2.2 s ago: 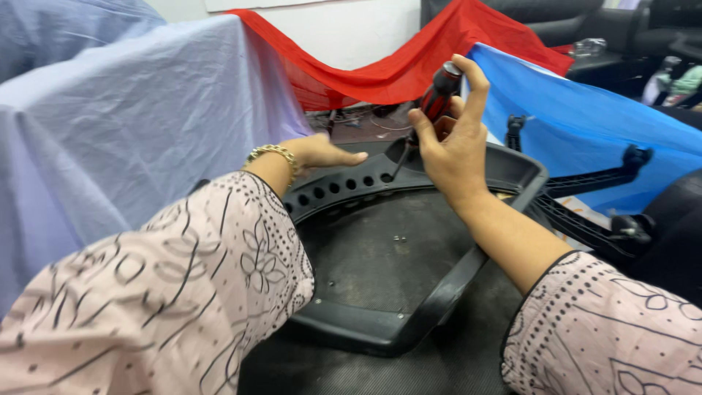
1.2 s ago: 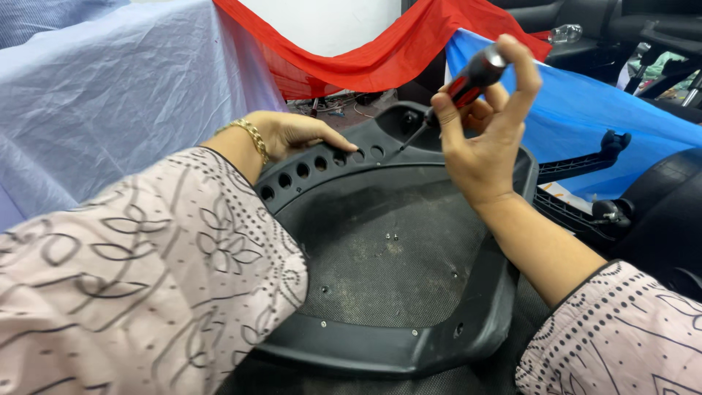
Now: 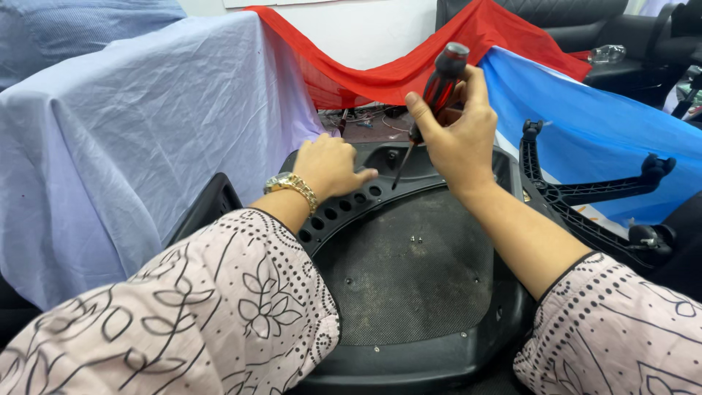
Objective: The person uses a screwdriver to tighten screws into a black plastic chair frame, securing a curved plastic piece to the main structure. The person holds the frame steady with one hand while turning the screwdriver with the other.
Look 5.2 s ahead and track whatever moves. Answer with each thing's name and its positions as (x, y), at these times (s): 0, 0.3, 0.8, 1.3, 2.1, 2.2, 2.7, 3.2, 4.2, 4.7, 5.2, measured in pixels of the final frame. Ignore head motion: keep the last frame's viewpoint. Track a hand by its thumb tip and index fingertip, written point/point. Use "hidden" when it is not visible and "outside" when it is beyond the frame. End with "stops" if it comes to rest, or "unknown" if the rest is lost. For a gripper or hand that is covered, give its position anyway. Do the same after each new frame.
red and black screwdriver: (435, 99) (444, 108) (450, 106) (458, 111) (465, 113) (462, 113) (449, 114) (439, 114) (430, 110) stops
black plastic armrest frame with holes: (399, 184) (405, 183) (417, 176) (419, 175) (425, 180) stops
small metal screw: (393, 197) (396, 195) (400, 192) (404, 188) stops
left hand: (377, 183)/(342, 172) (376, 209)/(367, 176) (393, 187)/(384, 185) (395, 202)/(383, 188) (401, 203)/(382, 192) (401, 204)/(383, 191) (398, 188)/(403, 176) (385, 188)/(408, 180) (387, 192)/(408, 185) (386, 188)/(407, 183) (418, 171)/(415, 177)
right hand: (411, 96)/(445, 77) (417, 105)/(458, 90) (432, 104)/(469, 78) (438, 97)/(486, 70) (462, 105)/(507, 67) (455, 106)/(499, 67) (439, 113)/(481, 71) (425, 117)/(462, 74) (429, 110)/(451, 68) (416, 114)/(437, 91) (417, 112)/(449, 59)

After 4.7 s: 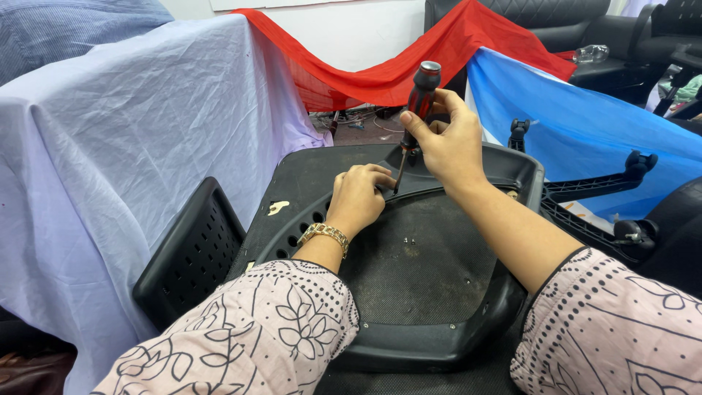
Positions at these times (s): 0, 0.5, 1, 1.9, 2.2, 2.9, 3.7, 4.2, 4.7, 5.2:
left hand: (374, 190)/(395, 185) (406, 173)/(403, 179) (401, 177)/(400, 176) (401, 181)/(399, 178) (401, 181)/(398, 180) (402, 185)/(396, 182) (384, 193)/(376, 183) (390, 210)/(373, 192) (382, 202)/(374, 201) (381, 202)/(373, 195)
right hand: (401, 116)/(423, 92) (402, 114)/(432, 61) (408, 113)/(432, 64) (404, 113)/(433, 57) (385, 123)/(421, 66) (397, 117)/(428, 56) (398, 117)/(424, 57) (391, 121)/(425, 61) (402, 115)/(431, 53) (396, 118)/(432, 58)

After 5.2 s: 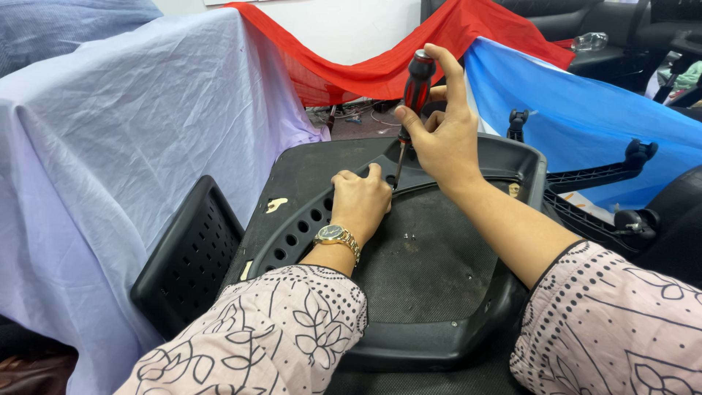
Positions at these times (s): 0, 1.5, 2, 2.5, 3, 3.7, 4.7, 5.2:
red and black screwdriver: (411, 108) (412, 107) (408, 110) (411, 106) (420, 107) (437, 109) stops
left hand: (379, 197)/(370, 191) (382, 188)/(377, 168) (377, 192)/(370, 192) stops
right hand: (393, 112)/(430, 49) (390, 109)/(429, 50) (389, 112)/(425, 51) (395, 113)/(431, 47) (409, 106)/(444, 44) (428, 105)/(468, 54) (436, 102)/(465, 48) (418, 102)/(457, 51)

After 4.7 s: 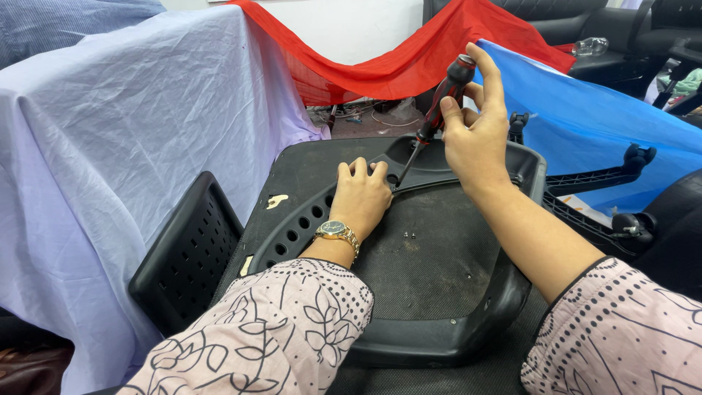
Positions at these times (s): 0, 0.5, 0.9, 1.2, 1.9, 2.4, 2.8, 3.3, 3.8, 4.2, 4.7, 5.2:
left hand: (384, 191)/(374, 185) (390, 201)/(371, 189) (382, 192)/(372, 189) (383, 198)/(377, 176) (380, 194)/(375, 174) (380, 190)/(369, 187) (390, 203)/(369, 194) (383, 209)/(369, 188) (386, 212)/(372, 191) (382, 200)/(375, 191) stops
right hand: (442, 104)/(473, 51) (424, 104)/(466, 53) (422, 110)/(463, 58) (425, 111)/(469, 60) (429, 124)/(466, 54) (429, 110)/(468, 46) (424, 112)/(470, 55) (423, 114)/(466, 55) (418, 115)/(457, 55) (428, 106)/(470, 58) (432, 111)/(475, 55) (435, 107)/(471, 60)

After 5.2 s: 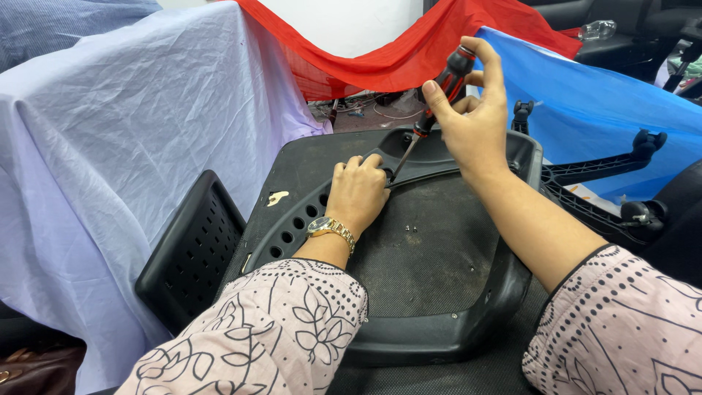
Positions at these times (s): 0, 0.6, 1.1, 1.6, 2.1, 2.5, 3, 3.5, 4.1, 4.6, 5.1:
red and black screwdriver: (439, 99) (434, 102) (434, 99) (437, 100) (437, 99) (437, 100) (434, 98) (435, 99) (440, 101) (442, 104) (449, 114)
right hand: (432, 96)/(467, 47) (433, 90)/(467, 40) (434, 89)/(463, 36) (428, 93)/(463, 40) (426, 91)/(468, 38) (427, 92)/(467, 42) (433, 90)/(464, 33) (438, 87)/(464, 32) (436, 84)/(474, 40) (441, 88)/(478, 52) (445, 94)/(495, 62)

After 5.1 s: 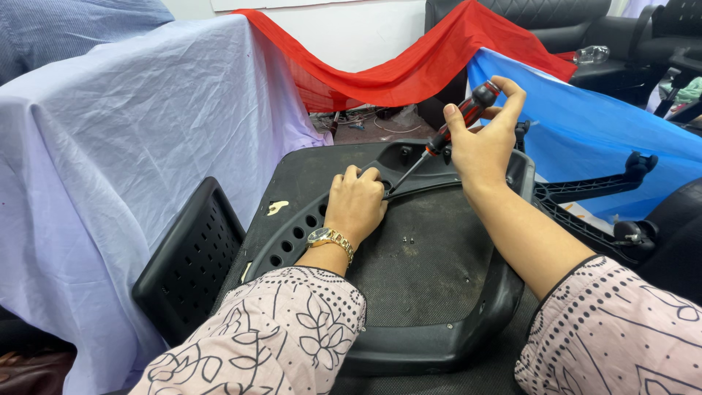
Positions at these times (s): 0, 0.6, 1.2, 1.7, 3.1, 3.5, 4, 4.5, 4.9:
red and black screwdriver: (450, 131) (448, 126) (453, 132) (478, 124) (469, 128) (477, 128) (480, 128) (458, 112) (454, 96)
small metal screw: (387, 194) (388, 196) (388, 196) hidden hidden hidden (429, 227) stops
left hand: (381, 201)/(376, 197) (382, 201)/(376, 196) (381, 203)/(376, 197) (392, 201)/(382, 187) (389, 190)/(380, 185) (420, 205)/(413, 200) (431, 221)/(427, 217) (349, 158)/(347, 156) (334, 245)/(319, 187)
right hand: (447, 111)/(495, 83) (443, 106)/(487, 77) (454, 107)/(502, 67) (490, 93)/(526, 75) (475, 96)/(509, 73) (491, 96)/(529, 75) (493, 96)/(529, 76) (443, 92)/(484, 74) (466, 67)/(518, 42)

